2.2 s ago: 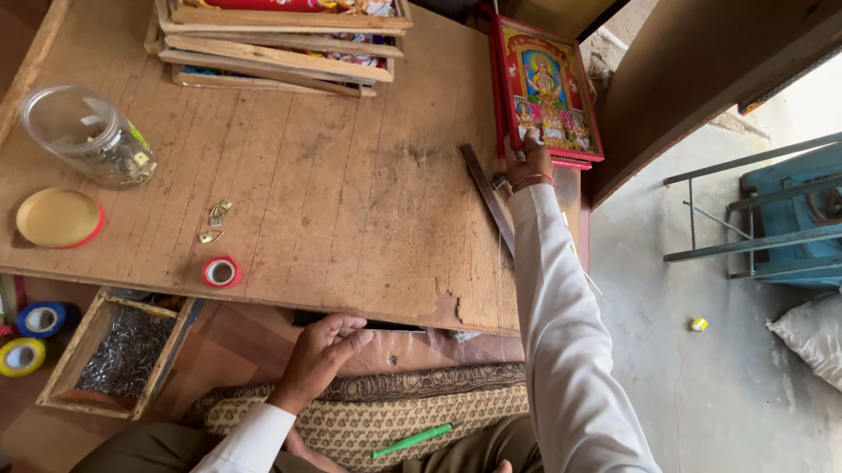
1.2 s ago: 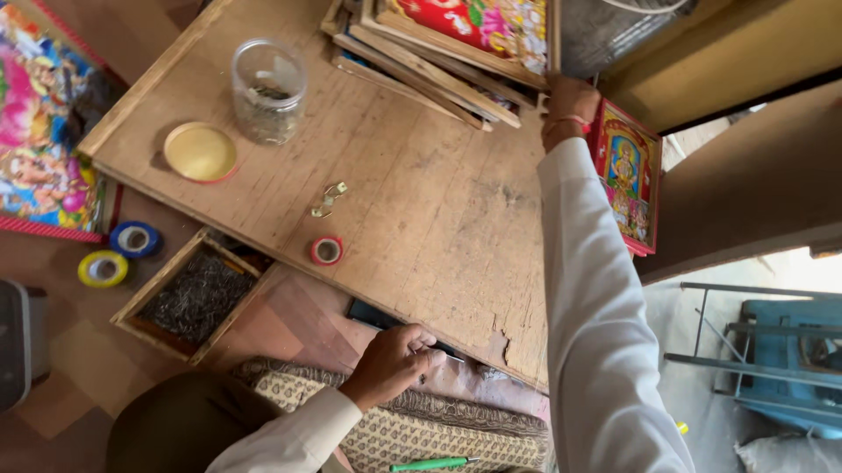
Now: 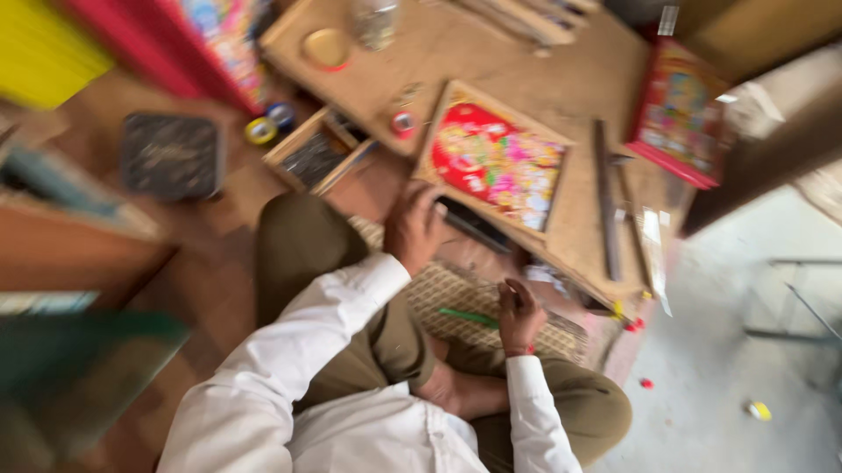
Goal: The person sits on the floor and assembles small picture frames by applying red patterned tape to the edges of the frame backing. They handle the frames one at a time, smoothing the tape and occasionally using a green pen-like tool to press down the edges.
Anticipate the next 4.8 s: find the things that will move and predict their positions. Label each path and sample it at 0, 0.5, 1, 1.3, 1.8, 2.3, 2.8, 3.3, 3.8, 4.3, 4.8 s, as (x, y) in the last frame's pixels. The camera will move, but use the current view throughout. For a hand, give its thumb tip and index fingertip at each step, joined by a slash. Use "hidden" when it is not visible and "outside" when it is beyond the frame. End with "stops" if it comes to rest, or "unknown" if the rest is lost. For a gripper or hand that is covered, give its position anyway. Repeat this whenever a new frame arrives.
clear glass sheet: hidden hidden hidden outside (354, 152) (492, 172) stops
left hand: (441, 207)/(437, 187) (77, 290)/(60, 298) (1, 344)/outside outside (177, 44)/(168, 44) (443, 188)/(423, 132) (426, 188)/(432, 161) (420, 192)/(426, 175) (418, 189)/(424, 175) stops
right hand: (508, 284)/(510, 276) (487, 271)/(488, 266) (490, 274)/(492, 269) (490, 275)/(491, 269) (505, 265)/(488, 235) (580, 256)/(581, 240) (552, 213)/(556, 204) (533, 239)/(546, 225) (531, 238)/(544, 231) (532, 236)/(544, 231) (601, 255)/(623, 249)

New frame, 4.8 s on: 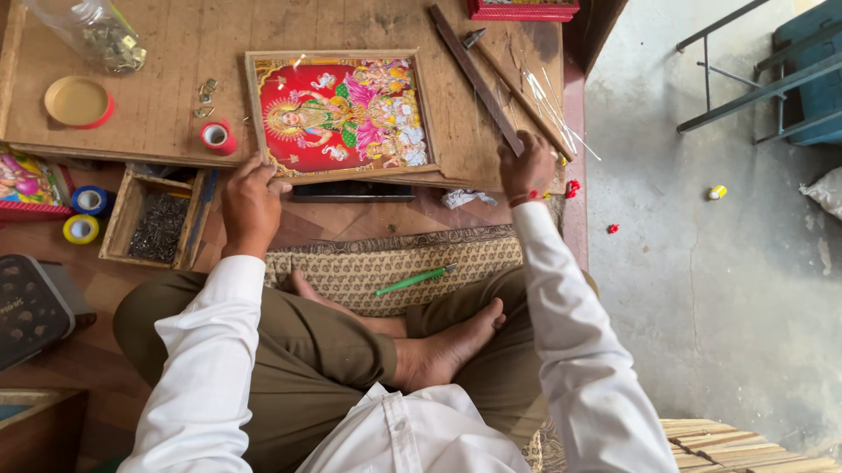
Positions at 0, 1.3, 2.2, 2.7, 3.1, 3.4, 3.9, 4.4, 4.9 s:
long dark straightedge: (476, 81) (423, 105) (424, 119) (426, 128) (427, 128) (427, 126) (426, 124) (428, 114) (426, 109)
green pen-like cutter: (413, 280) (413, 280) (401, 271) (530, 212) (512, 198) (483, 197) (462, 190) (452, 77) (457, 41)
left hand: (282, 183)/(272, 164) (282, 186)/(268, 161) (420, 165)/(416, 76) (422, 163)/(418, 74) (422, 162)/(418, 75) (424, 162)/(419, 75) stops
right hand: (499, 143)/(516, 126) (416, 190)/(437, 182) (409, 281)/(413, 272) (522, 207)/(504, 205) (493, 192)/(479, 183) (463, 192)/(462, 178) (448, 188)/(446, 173) (432, 66)/(426, 67) (434, 37)/(432, 37)

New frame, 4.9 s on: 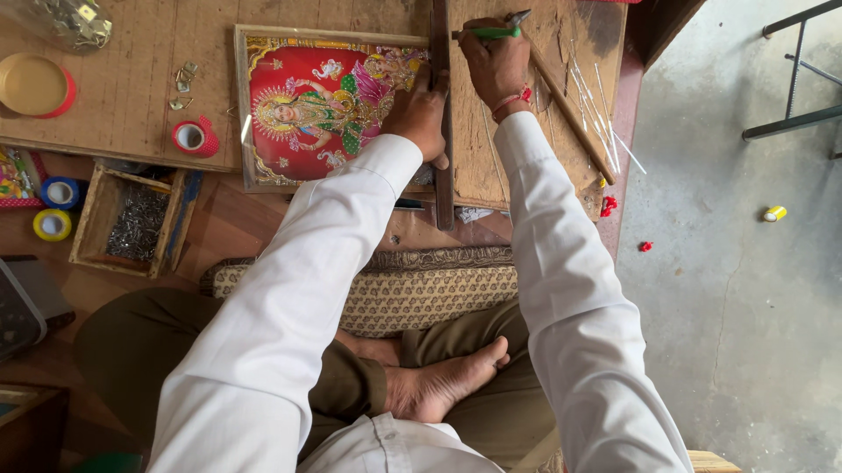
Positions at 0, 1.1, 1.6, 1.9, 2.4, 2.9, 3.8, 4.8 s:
long dark straightedge: (442, 116) (445, 128) (444, 124) (443, 118) (487, 106) stops
green pen-like cutter: (488, 33) hidden (480, 199) (493, 183) (498, 166) (508, 120) (556, 113) (443, 167)
left hand: (440, 167)/(446, 66) (437, 170)/(444, 71) (442, 165)/(443, 64) (447, 159)/(442, 54) (294, 195)/(258, 149) (298, 184)/(267, 152) (289, 178)/(266, 148) (286, 178)/(266, 147)

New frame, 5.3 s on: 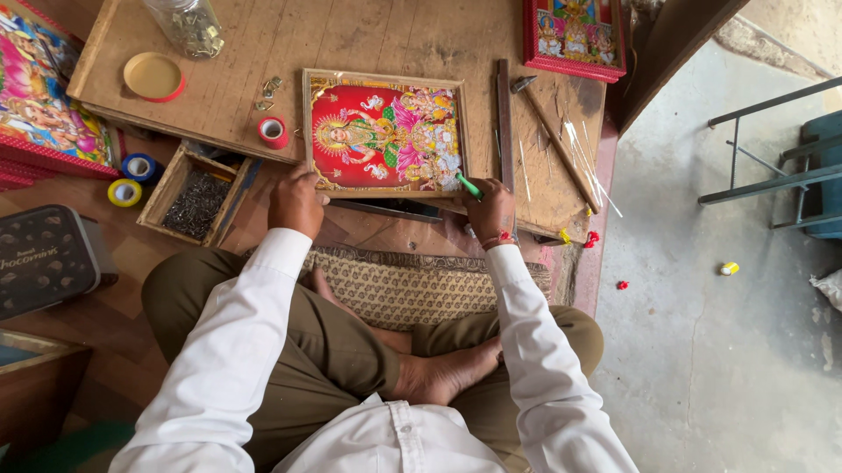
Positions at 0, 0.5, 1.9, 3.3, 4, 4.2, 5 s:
wooden frame with goddess picture: (385, 135) (382, 136) (382, 136) (390, 127) (407, 162) stops
clear glass sheet: (385, 138) (379, 137) (383, 138) (391, 128) (407, 163) stops
green pen-like cutter: (468, 185) (454, 194) (517, 185) (519, 173) stops
red patterned tape roll: (272, 131) (272, 131) (272, 131) (272, 131) (264, 131) (296, 158) (368, 226)
left hand: (320, 197)/(317, 175) (451, 79)/(448, 83) (309, 216)/(292, 187) (327, 195)/(329, 187) (280, 144)/(271, 134) (304, 164)/(298, 162) (361, 243)/(356, 227)
right hand: (461, 188)/(465, 175) (457, 201)/(458, 183) (507, 201)/(524, 177) (473, 181)/(474, 167) (462, 200)/(470, 182) (460, 204)/(471, 184) (470, 239)/(474, 220)

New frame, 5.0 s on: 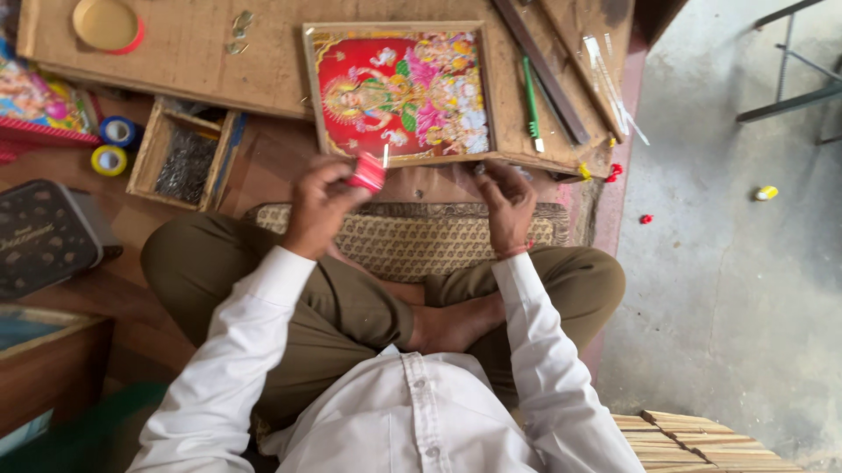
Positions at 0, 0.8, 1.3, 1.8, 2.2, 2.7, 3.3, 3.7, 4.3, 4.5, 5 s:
red patterned tape roll: (367, 173) (403, 215) (299, 198) (297, 193) (298, 190) (309, 189) (309, 182) (312, 182) (318, 183) stops
left hand: (362, 192)/(355, 176) (417, 231)/(399, 222) (328, 199)/(293, 204) (319, 188)/(312, 180) (321, 184)/(314, 178) (330, 187)/(318, 185) (329, 175)/(319, 174) (328, 177)/(318, 173) (332, 171)/(328, 168) stops
right hand: (479, 179)/(483, 158) (418, 212)/(417, 211) (499, 164)/(501, 169) (503, 164)/(502, 170) (504, 164)/(503, 171) (508, 159)/(509, 168) (510, 158)/(508, 168) (506, 156)/(510, 159) (509, 144)/(512, 140) (509, 142)/(512, 139) (386, 189)/(387, 153)

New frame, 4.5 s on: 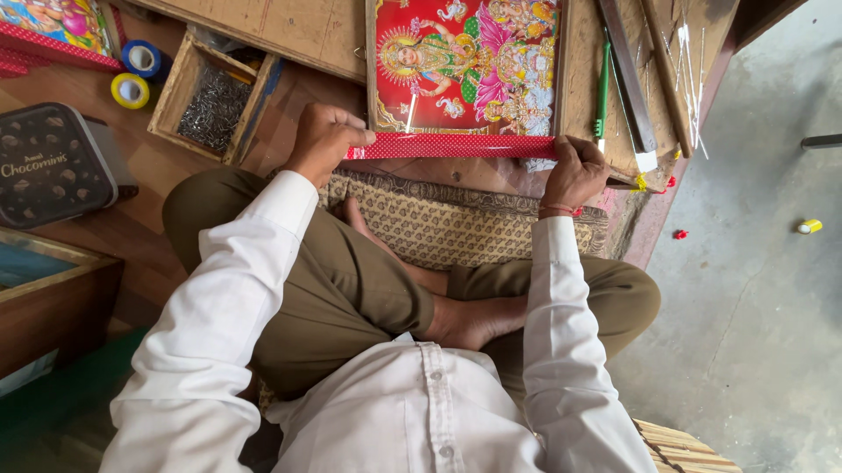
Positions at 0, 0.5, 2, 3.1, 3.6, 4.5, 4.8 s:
left hand: (370, 135)/(366, 131) (372, 133)/(368, 128) (405, 40)/outside unknown
right hand: (563, 135)/(567, 131) (423, 167)/(431, 129) (513, 142)/(544, 134) (524, 149)/(546, 128) (527, 148)/(546, 131) (518, 157)/(547, 121) (522, 157)/(547, 121)

